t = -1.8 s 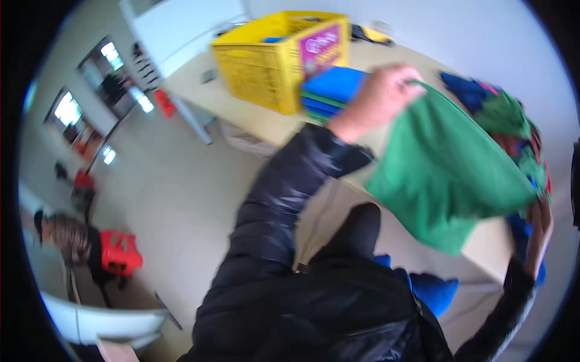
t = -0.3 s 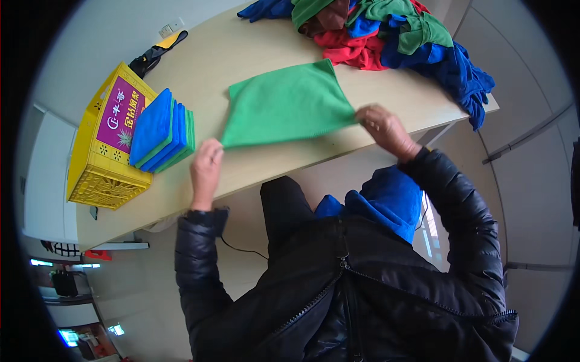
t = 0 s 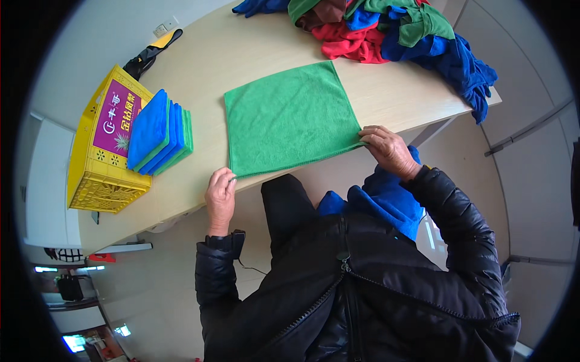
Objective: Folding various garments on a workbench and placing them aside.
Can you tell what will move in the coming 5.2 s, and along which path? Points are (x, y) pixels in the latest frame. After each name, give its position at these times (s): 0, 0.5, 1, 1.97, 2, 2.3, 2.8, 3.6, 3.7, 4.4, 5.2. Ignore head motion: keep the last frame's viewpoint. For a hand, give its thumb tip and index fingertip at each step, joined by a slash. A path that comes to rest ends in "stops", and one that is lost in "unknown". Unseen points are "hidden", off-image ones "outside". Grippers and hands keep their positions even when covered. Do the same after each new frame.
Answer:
green towel: (290, 118) (290, 133) (284, 115) (284, 119) (285, 119) (288, 128) (287, 127) (287, 127) (287, 127) (287, 127) (275, 136)
left hand: (234, 181)/(233, 177) (233, 195)/(232, 191) (218, 120)/(215, 121) (233, 152)/(226, 164) (233, 153)/(227, 165) (235, 163)/(228, 175) (254, 153)/(245, 145) (244, 145)/(231, 131) (247, 144)/(234, 128) (243, 143)/(227, 139) (218, 146)/(222, 138)
right hand: (369, 146)/(365, 140) (373, 157)/(368, 151) (345, 84)/(344, 86) (347, 115)/(349, 103) (348, 116)/(350, 104) (356, 120)/(357, 109) (319, 129)/(317, 109) (328, 114)/(333, 94) (319, 120)/(322, 96) (317, 119)/(319, 98) (272, 140)/(274, 117)

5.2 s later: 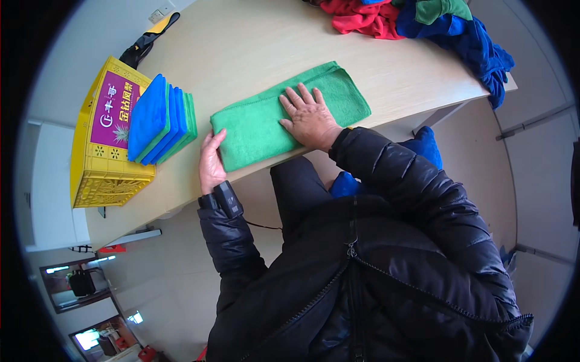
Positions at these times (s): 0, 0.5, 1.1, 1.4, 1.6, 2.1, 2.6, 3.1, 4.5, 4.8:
green towel: (286, 116) (313, 97) (324, 95) (326, 98) stops
left hand: (224, 129)/(228, 121) (296, 75)/(278, 53) (346, 83)/(331, 61) (303, 87)/(299, 73) (310, 108)/(307, 91) (322, 123)/(310, 93) (319, 111)/(299, 84) (310, 102)/(297, 82) (308, 134)/(312, 113) (292, 147)/(296, 122)
right hand: (283, 121)/(284, 95) (296, 136)/(295, 111) (320, 169)/(312, 147) (318, 166)/(309, 137) (319, 166)/(310, 137) (309, 109)/(308, 85) unknown

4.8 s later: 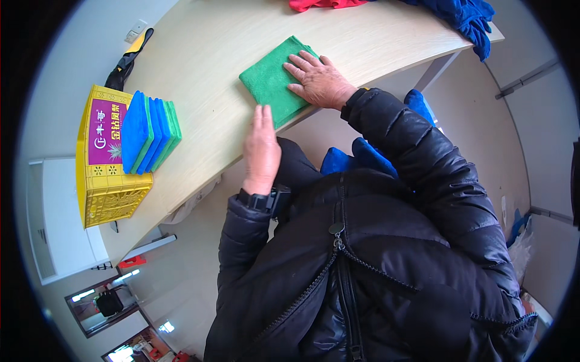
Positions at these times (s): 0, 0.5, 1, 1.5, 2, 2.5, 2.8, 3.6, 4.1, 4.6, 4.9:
left hand: (264, 131)/(262, 106) (273, 94)/(267, 74) (283, 98)/(264, 79) (284, 99)/(264, 79) (281, 87)/(264, 72) (271, 106)/(251, 89) (290, 117)/(271, 94) (282, 84)/(264, 68) (267, 86)/(252, 72) (276, 90)/(260, 76) (288, 79)/(272, 64)
right hand: (291, 85)/(289, 64) (276, 90)/(273, 68) (293, 71)/(294, 47) (289, 65)/(293, 45) (284, 85)/(279, 64) (298, 73)/(296, 52) (285, 87)/(280, 66) (289, 89)/(284, 67) (310, 103)/(307, 88) (283, 84)/(280, 62) (282, 86)/(280, 63)

